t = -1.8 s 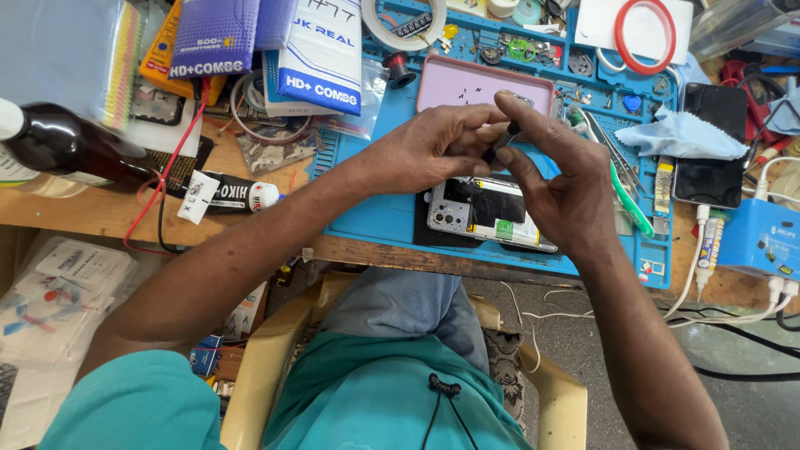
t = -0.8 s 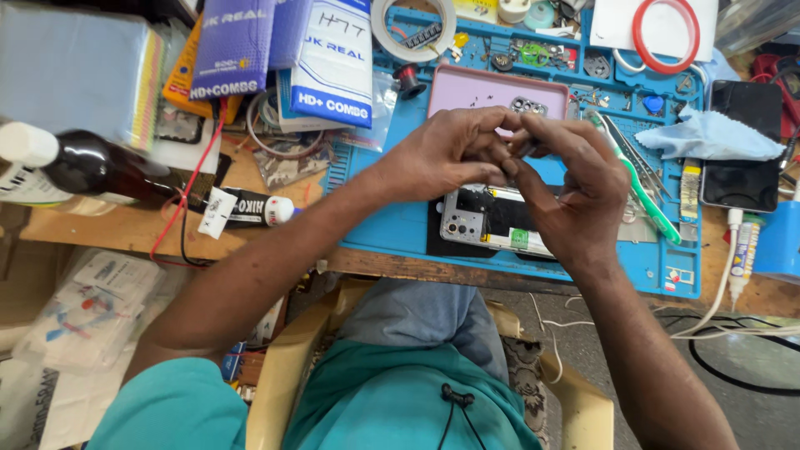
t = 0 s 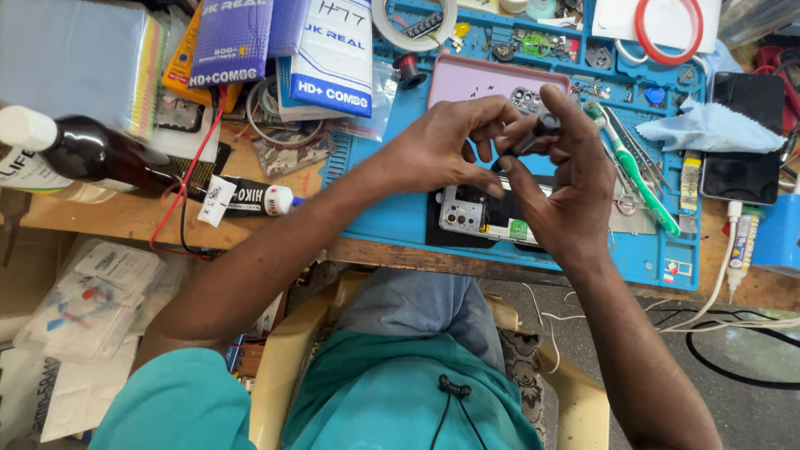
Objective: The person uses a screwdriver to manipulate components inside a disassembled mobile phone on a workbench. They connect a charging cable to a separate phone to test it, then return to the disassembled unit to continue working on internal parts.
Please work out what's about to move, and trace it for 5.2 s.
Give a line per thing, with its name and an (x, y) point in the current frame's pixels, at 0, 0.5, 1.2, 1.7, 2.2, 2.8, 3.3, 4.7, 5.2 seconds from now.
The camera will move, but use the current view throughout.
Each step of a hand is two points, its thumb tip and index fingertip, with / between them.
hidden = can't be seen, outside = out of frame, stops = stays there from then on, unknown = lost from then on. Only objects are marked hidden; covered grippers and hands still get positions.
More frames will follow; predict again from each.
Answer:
black precision screwdriver: (519, 146) (540, 140) (523, 152) (499, 154) (501, 142) (501, 142) (509, 140) (517, 147) (516, 150)
left hand: (498, 185)/(516, 133) (482, 175)/(487, 158) (466, 186)/(467, 168) (462, 187)/(466, 162) (498, 178)/(521, 120) (488, 166)/(512, 113) (493, 175)/(510, 132) (459, 192)/(460, 171) (461, 190)/(464, 170)
right hand: (502, 166)/(542, 103) (521, 154)/(601, 88) (506, 168)/(561, 106) (485, 167)/(499, 108) (492, 157)/(506, 90) (494, 154)/(511, 102) (493, 167)/(514, 94) (499, 165)/(546, 99) (500, 167)/(539, 105)

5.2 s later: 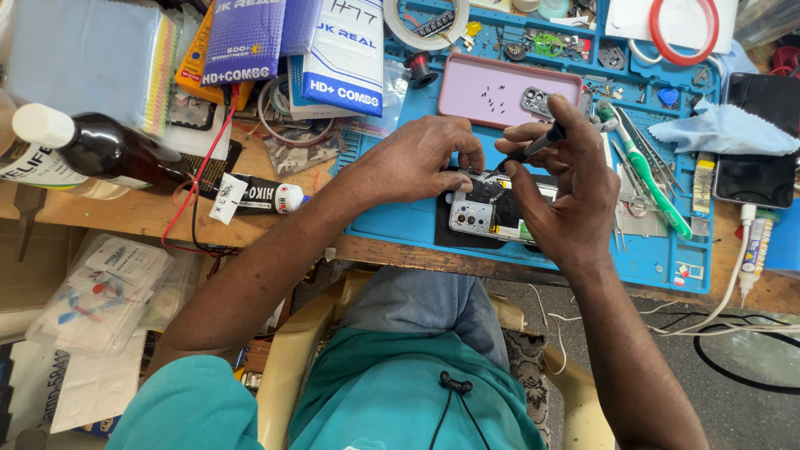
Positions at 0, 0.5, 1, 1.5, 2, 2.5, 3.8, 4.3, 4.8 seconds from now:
black precision screwdriver: (528, 151) (520, 156) (526, 148) (549, 148) (578, 168) (554, 171) (540, 173) (540, 174) (535, 165)
left hand: (470, 191)/(473, 170) (472, 181)/(491, 158) (496, 171)/(528, 116) (476, 176)/(479, 171) (490, 174)/(479, 167) (469, 160)/(471, 149) (466, 237)/(484, 171) (478, 211)/(504, 157) (521, 191)/(541, 131)
right hand: (510, 167)/(552, 106) (498, 166)/(537, 108) (508, 161)/(560, 88) (528, 156)/(612, 88) (557, 171)/(658, 121) (533, 183)/(618, 123) (524, 182)/(581, 127) (509, 186)/(558, 133) (530, 179)/(560, 123)

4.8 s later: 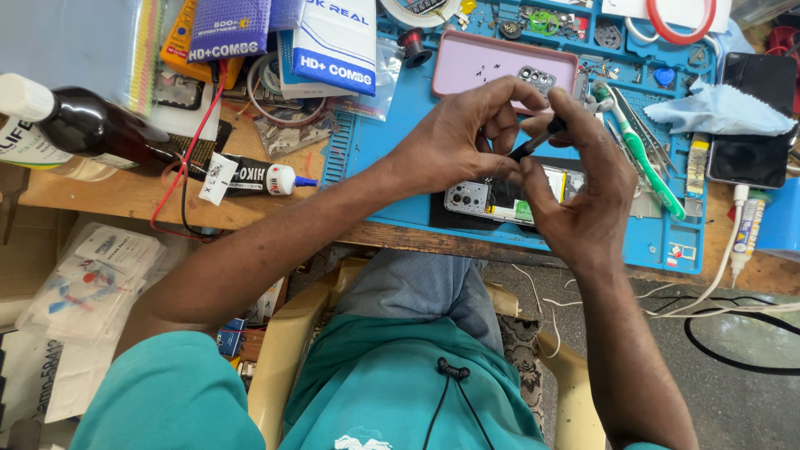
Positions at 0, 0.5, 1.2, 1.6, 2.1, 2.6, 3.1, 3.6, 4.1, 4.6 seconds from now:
black precision screwdriver: (530, 145) (538, 150) (531, 181) (531, 183) (511, 185) (519, 183) (520, 179) (523, 182) (528, 185) (556, 174)
left hand: (515, 173)/(536, 112) (477, 165)/(486, 155) (460, 222)/(485, 155) (461, 221)/(484, 152) (476, 207)/(526, 141) (513, 210)/(540, 144) (514, 211)/(547, 138) (508, 217)/(536, 144) (477, 189)/(488, 175) (485, 197)/(481, 190)
right hand: (525, 160)/(555, 101) (524, 163)/(590, 99) (515, 194)/(569, 139) (513, 196)/(566, 144) (503, 209)/(529, 151) (503, 188)/(526, 140) (513, 188)/(534, 139) (509, 194)/(539, 143) (505, 206)/(570, 135) (533, 187)/(643, 130)

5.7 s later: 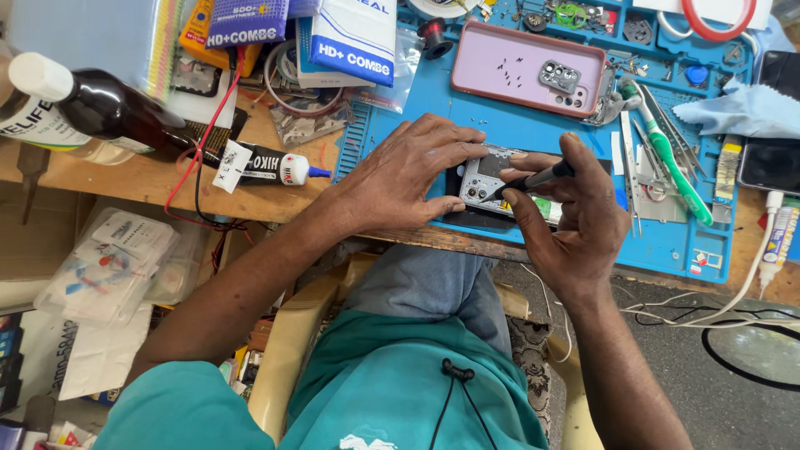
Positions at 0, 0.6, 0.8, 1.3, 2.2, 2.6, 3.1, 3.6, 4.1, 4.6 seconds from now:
black precision screwdriver: (530, 181) (501, 184) (500, 186) (513, 179) (519, 176) (518, 179) (582, 163) (573, 156) (513, 170) (510, 168)
left hand: (457, 212)/(486, 149) (457, 207)/(486, 148) (479, 200)/(515, 135) (496, 205)/(514, 136) (507, 214)/(518, 151) (461, 185)/(469, 170) (481, 171)/(480, 162) (466, 153)/(486, 118) (458, 207)/(483, 142) (461, 208)/(484, 142)
right hand: (510, 194)/(569, 133) (490, 209)/(506, 147) (499, 190)/(506, 142) (502, 183)/(519, 136) (499, 192)/(538, 127) (500, 200)/(546, 133) (554, 175)/(672, 118) (549, 169)/(650, 119) (497, 182)/(550, 131) (484, 183)/(533, 132)

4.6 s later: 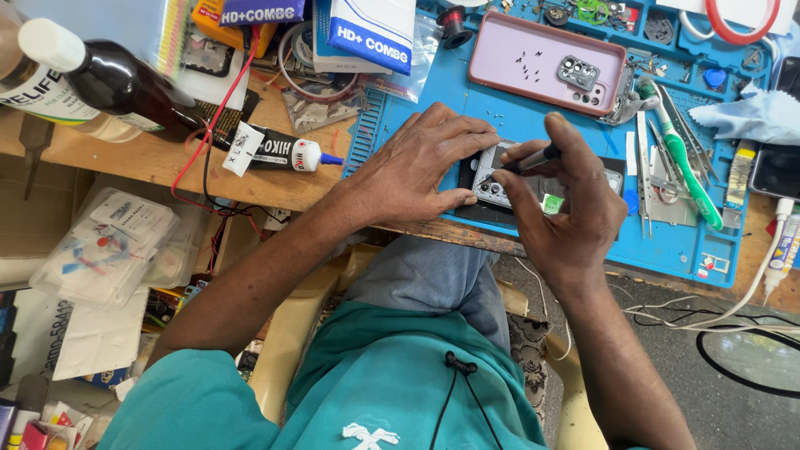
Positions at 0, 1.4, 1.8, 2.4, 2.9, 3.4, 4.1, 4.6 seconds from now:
black precision screwdriver: (525, 162) (513, 154) (514, 156) (523, 158) (551, 156) (585, 129) (535, 139) (516, 130)
left hand: (471, 202)/(497, 137) (501, 182)/(533, 106) (504, 180)/(536, 116) (477, 170)/(488, 146) (477, 186)/(474, 170) (482, 112)/(502, 106) (477, 209)/(500, 114) (497, 165)/(525, 92)
right hand: (497, 177)/(552, 127) (504, 175)/(521, 107) (501, 177)/(527, 109) (500, 181)/(555, 110) (527, 171)/(625, 106) (555, 142)/(671, 86) (507, 153)/(563, 90) (503, 151)/(517, 74)

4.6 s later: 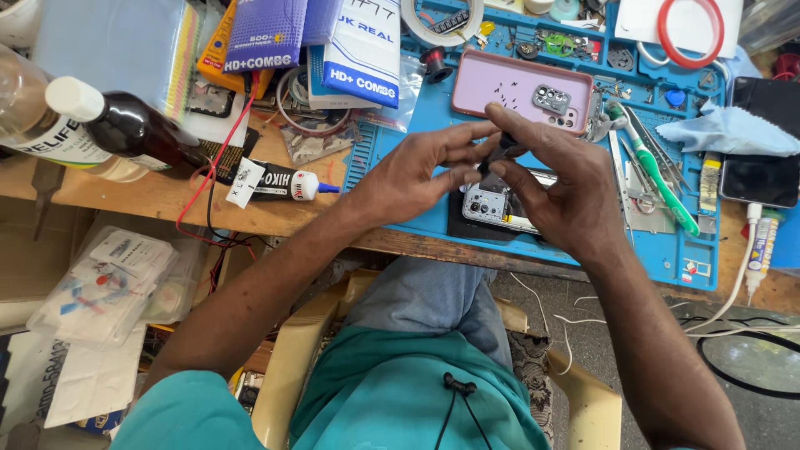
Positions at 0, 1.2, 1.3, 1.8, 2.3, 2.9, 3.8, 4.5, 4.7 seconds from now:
black precision screwdriver: (498, 154) (502, 149) (505, 151) (501, 158) (531, 151) (575, 128) (517, 144) (520, 130) (517, 127)
left hand: (483, 186)/(503, 119) (499, 181)/(519, 118) (497, 178)/(523, 115) (498, 189)/(512, 128) (467, 182)/(470, 170) (477, 130)/(488, 129) (471, 232)/(485, 144) (496, 168)/(505, 109) (508, 160)/(530, 92)
right hand: (487, 173)/(493, 104) (498, 169)/(515, 109) (494, 170)/(518, 108) (492, 175)/(527, 108) (512, 164)/(593, 92) (546, 143)/(658, 86) (481, 158)/(537, 102) (504, 151)/(518, 90) (499, 151)/(524, 89)

